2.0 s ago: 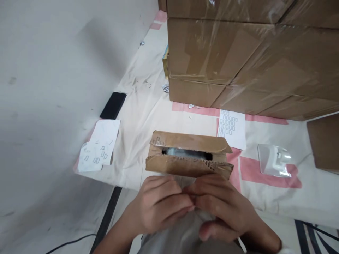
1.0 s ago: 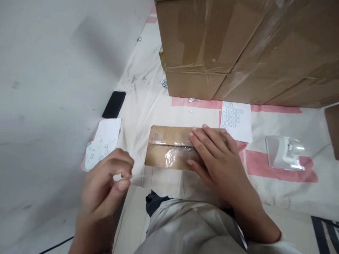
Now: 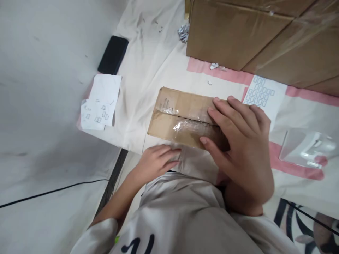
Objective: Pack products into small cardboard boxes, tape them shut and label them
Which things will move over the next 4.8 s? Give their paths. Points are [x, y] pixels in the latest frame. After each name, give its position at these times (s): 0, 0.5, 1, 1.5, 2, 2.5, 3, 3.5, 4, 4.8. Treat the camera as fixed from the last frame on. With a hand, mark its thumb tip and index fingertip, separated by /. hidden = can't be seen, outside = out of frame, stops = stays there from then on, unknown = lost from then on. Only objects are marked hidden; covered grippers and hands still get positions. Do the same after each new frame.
small taped cardboard box: [193, 121] [203, 123] [205, 123] [208, 123] [210, 123] [205, 123] stops
strip of clear tape: [132, 107] [151, 110] [173, 114] [177, 113] [178, 111] [175, 109] [176, 109] [172, 106] [175, 111] [178, 106]
left hand: [176, 162]/[179, 153] [172, 163]/[173, 163] [167, 125]/[177, 103] [166, 120]/[180, 107] [171, 121]/[186, 104] [175, 116]/[186, 101] [170, 114]/[183, 100] [168, 114]/[179, 95] [170, 114]/[185, 110] [175, 109]/[170, 116]
right hand: [206, 136]/[205, 108] [209, 137]/[206, 112] [208, 138]/[206, 115] [207, 139]/[206, 118] stops

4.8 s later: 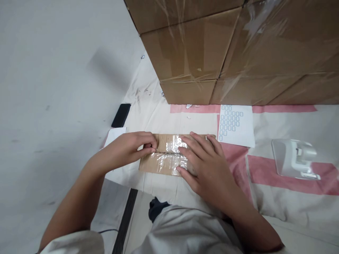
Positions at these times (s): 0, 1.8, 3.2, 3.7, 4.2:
small taped cardboard box: [179, 155] [178, 154] [176, 155] [181, 134] [180, 133]
white label sheet: [236, 126] [229, 125] [251, 108] [242, 121] [246, 129]
strip of clear tape: [157, 145] [152, 146] hidden hidden [154, 126]
left hand: [154, 148]/[153, 153] [149, 153]/[151, 153] [171, 172]/[175, 156] [176, 151]/[183, 131] [256, 150]/[262, 133]
right hand: [180, 165]/[178, 151] [236, 134]/[245, 121] [256, 126]/[276, 108] [254, 129]/[247, 121] [258, 140]/[253, 124]

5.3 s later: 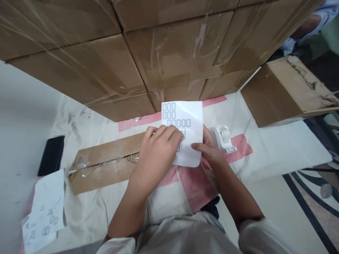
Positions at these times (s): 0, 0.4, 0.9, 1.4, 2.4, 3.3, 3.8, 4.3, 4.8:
small taped cardboard box: [111, 163] [111, 163] [111, 163] [116, 165] [121, 161] [120, 162] [116, 163] [116, 159] [116, 160]
white label sheet: [183, 133] [186, 133] [172, 138] stops
strip of clear tape: [81, 165] [81, 165] [81, 165] [81, 163] [87, 154] [89, 152] [87, 153] [87, 152] [88, 151]
small label sticker: [183, 133] [173, 131] [183, 141] [164, 144] hidden hidden hidden hidden hidden
left hand: [180, 138]/[180, 140] [172, 133]/[172, 136] [184, 147]/[181, 144] [161, 141]/[160, 137] [162, 142]/[159, 148] [165, 147]/[161, 148] [165, 146]/[160, 150] [166, 147]/[160, 150] [166, 149]/[161, 151]
right hand: [190, 144]/[187, 123] [197, 127]/[202, 108] [183, 142]/[180, 138] [168, 151]/[164, 143] [163, 160]/[156, 150] [160, 163]/[156, 151] [161, 162]/[157, 153] [158, 162]/[156, 150] [158, 160]/[155, 150]

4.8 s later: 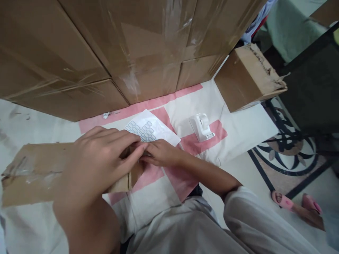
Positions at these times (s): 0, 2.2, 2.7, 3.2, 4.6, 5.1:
small taped cardboard box: [69, 173] [266, 129] [256, 106] [253, 88] stops
right hand: [139, 159]/[133, 149] [263, 153]/[321, 152] [253, 128]/[301, 121] [249, 111]/[299, 98] unknown

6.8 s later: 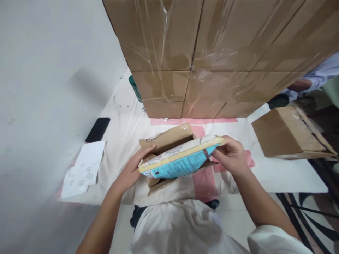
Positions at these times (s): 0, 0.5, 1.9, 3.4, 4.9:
small cardboard box with torn flaps: [172, 157] [176, 167] [183, 165] [184, 157] [180, 158]
left hand: [151, 161]/[154, 146] [157, 160]/[160, 154] [160, 158]/[164, 154] [175, 176]/[183, 163] [235, 162]/[234, 139]
right hand: [207, 149]/[212, 147] [191, 167]/[190, 157] [195, 159]/[183, 151] [207, 158]/[207, 138] [242, 151]/[239, 156]

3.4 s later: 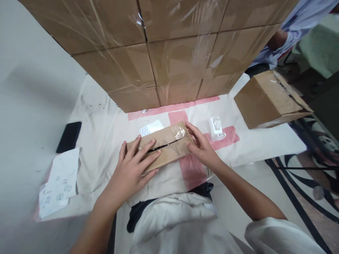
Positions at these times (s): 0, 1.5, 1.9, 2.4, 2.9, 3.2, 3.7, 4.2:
strip of clear tape: hidden hidden hidden [226, 138] [224, 138] [227, 140] [229, 151] [130, 162]
left hand: [155, 168]/[162, 153] [221, 141]/[216, 117] [223, 139]/[215, 115] [224, 137]/[214, 116] [223, 138]/[214, 117] [222, 136]/[213, 116] [228, 152]/[230, 152] [122, 161]/[125, 162]
right hand: [186, 142]/[184, 121] [224, 128]/[222, 133] [226, 130]/[231, 138] [224, 134]/[226, 144] [222, 135]/[223, 144] [228, 138]/[223, 144] [226, 155]/[222, 153] [173, 139]/[162, 132]

